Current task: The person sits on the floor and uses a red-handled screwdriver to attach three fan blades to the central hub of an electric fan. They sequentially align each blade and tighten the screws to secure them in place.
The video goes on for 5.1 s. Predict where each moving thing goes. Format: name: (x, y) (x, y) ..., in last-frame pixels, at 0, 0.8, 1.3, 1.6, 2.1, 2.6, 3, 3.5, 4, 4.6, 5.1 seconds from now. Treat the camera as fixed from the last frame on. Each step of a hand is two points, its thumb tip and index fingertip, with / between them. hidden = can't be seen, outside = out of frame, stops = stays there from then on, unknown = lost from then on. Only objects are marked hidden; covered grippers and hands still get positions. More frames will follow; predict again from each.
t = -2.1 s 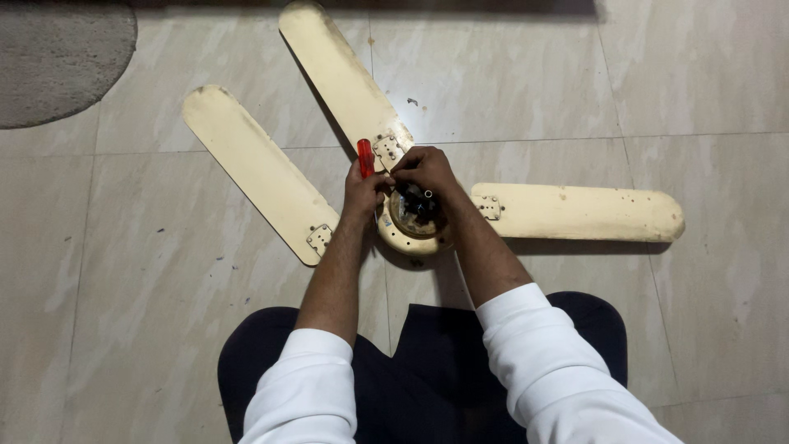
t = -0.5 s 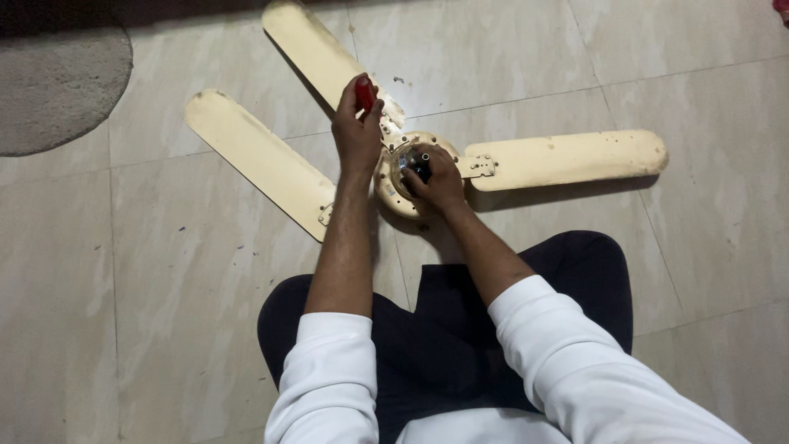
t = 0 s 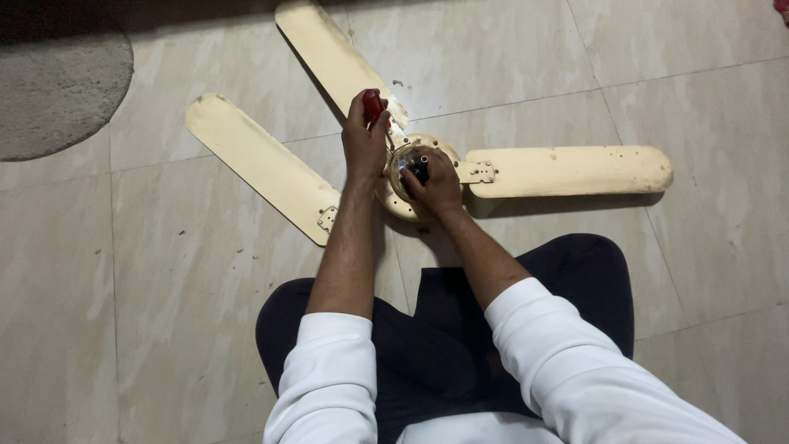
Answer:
red-handled screwdriver: (374, 111) (374, 113) (383, 112) (384, 112) (388, 109) (388, 113) (390, 123) (388, 113) (387, 113) (388, 106) (377, 104)
left hand: (386, 113)/(373, 90) (386, 113)/(375, 91) (389, 115)/(388, 82) (399, 103)/(394, 94) (390, 102)/(394, 82) (383, 104)/(391, 81) (391, 106)/(392, 86) (402, 107)/(395, 91) (384, 110)/(396, 90) (386, 107)/(391, 79) (385, 100)/(376, 79)

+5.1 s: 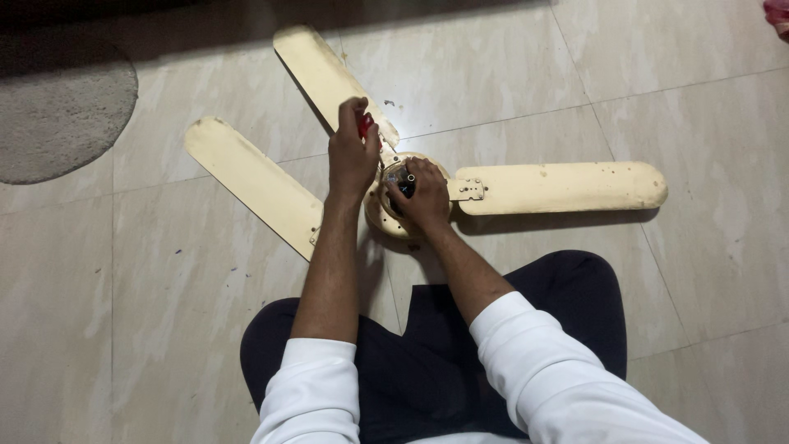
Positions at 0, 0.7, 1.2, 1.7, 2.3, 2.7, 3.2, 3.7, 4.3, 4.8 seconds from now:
red-handled screwdriver: (366, 127) (373, 135) (371, 134) (371, 128) (374, 134) (374, 128) (376, 141) (372, 137) (373, 135) (378, 138)
left hand: (373, 123)/(364, 103) (391, 132)/(381, 127) (371, 131)/(375, 119) (380, 125)/(375, 110) (383, 131)/(381, 119) (376, 124)/(378, 106) (381, 128)/(377, 117) (384, 128)/(379, 119) (388, 129)/(381, 116) (370, 129)/(380, 107)

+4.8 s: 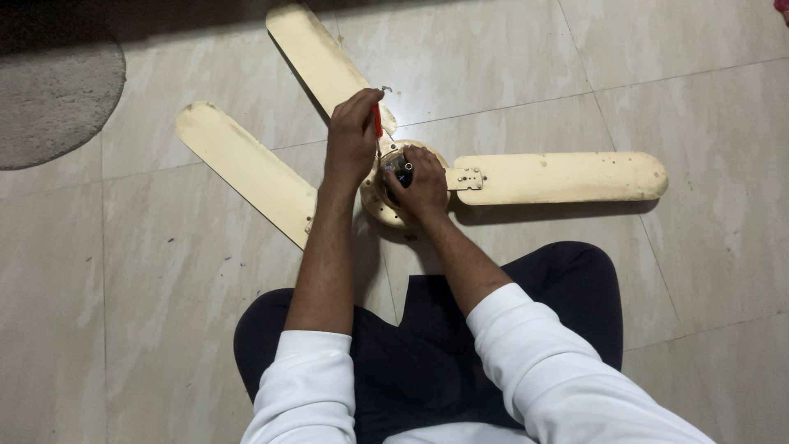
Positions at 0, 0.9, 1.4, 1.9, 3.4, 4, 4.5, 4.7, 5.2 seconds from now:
red-handled screwdriver: (377, 125) (377, 127) (372, 119) (378, 132) (357, 195) (378, 180) (426, 146) (432, 144) (447, 125)
cream ceiling fan hub with two blades: (404, 183) (405, 183) (405, 184) (404, 186) (402, 152) (416, 146) stops
cream fan blade: (248, 173) (248, 173) (248, 173) (248, 173) (248, 173) (248, 173) (248, 173) (284, 160) (268, 161)
left hand: (370, 115)/(380, 92) (371, 122)/(385, 101) (386, 120)/(372, 105) (369, 124)/(381, 99) (355, 137)/(363, 136) (363, 153)/(356, 142) (352, 195)/(365, 162) (337, 226)/(354, 181) (328, 232)/(349, 190)
right hand: (387, 174)/(408, 150) (387, 174)/(409, 150) (386, 175)/(408, 150) (388, 176)/(409, 152) (386, 142)/(424, 116) (421, 146)/(431, 125) (430, 158)/(422, 158) (433, 151)/(424, 145) (448, 139)/(439, 132)

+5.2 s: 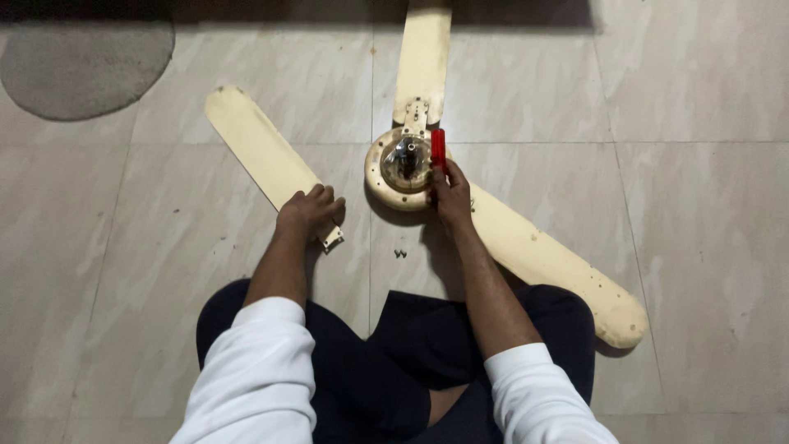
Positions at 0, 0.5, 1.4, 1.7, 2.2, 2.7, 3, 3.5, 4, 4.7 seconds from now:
red-handled screwdriver: (438, 155) (443, 160) (430, 170) (425, 171) (418, 168) stops
cream fan blade: (266, 158) (286, 190) (260, 233) (261, 232) (260, 235) (260, 235) (259, 235) (260, 239) (259, 238) (269, 236)
left hand: (316, 233)/(342, 200) (363, 248)/(379, 181) (367, 220)/(342, 164) (370, 221)/(344, 166) (368, 220)/(350, 166) (369, 220)/(355, 167) (369, 220)/(355, 166) (372, 219)/(358, 165) (374, 221)/(367, 172) (393, 253)/(402, 228)
right hand: (436, 168)/(432, 161) (443, 173)/(437, 168) (438, 182)/(438, 174) (434, 184)/(438, 170) (425, 183)/(431, 165) (422, 184)/(430, 165) (428, 182)/(438, 168) (401, 250)/(402, 238) (403, 253)/(404, 246) (402, 248)/(409, 243)

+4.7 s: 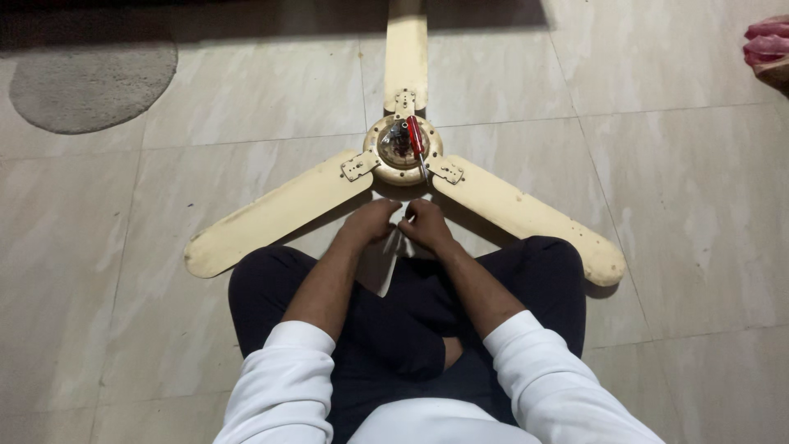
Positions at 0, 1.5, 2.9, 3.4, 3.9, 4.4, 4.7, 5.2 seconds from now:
cream fan blade: (277, 215) (269, 216) (271, 227) (265, 230) (271, 229) (261, 227) stops
left hand: (395, 226)/(402, 202) (353, 186)/(370, 155) (355, 182)/(367, 150) (357, 179)/(365, 152) (356, 177)/(366, 150) (356, 177)/(366, 153) (356, 180)/(366, 151) (367, 199)/(365, 148)
right hand: (403, 222)/(409, 216) (387, 156)/(382, 155) (389, 149)/(386, 154) (387, 154)/(384, 154) (391, 150)/(389, 154) (394, 156)/(391, 159) (393, 155)/(391, 157) (386, 146)/(383, 146)

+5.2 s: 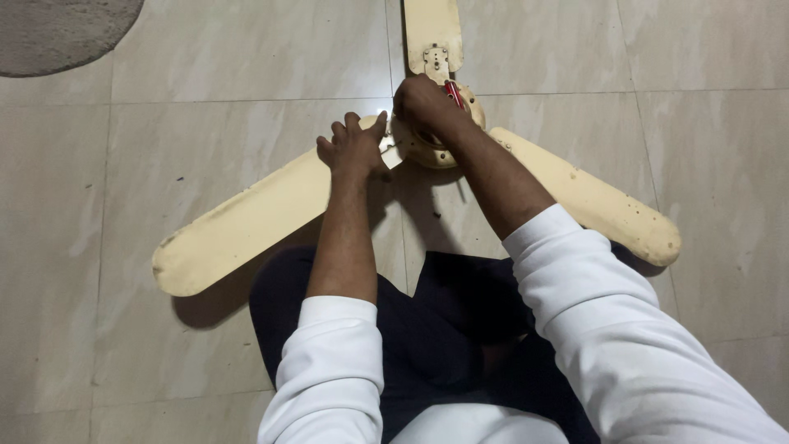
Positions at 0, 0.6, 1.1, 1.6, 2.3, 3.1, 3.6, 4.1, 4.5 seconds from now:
cream fan blade: (260, 215) (262, 226) (266, 226) (280, 228) (271, 224) (274, 224) (282, 223) stops
left hand: (385, 183)/(384, 117) (381, 164)/(385, 121) (379, 164)/(384, 125) (378, 160)/(388, 126) (378, 160)/(388, 127) (380, 167)/(387, 128) stops
right hand: (403, 110)/(399, 109) (406, 119)/(408, 121) (405, 117)/(404, 120) (403, 129)/(402, 121) stops

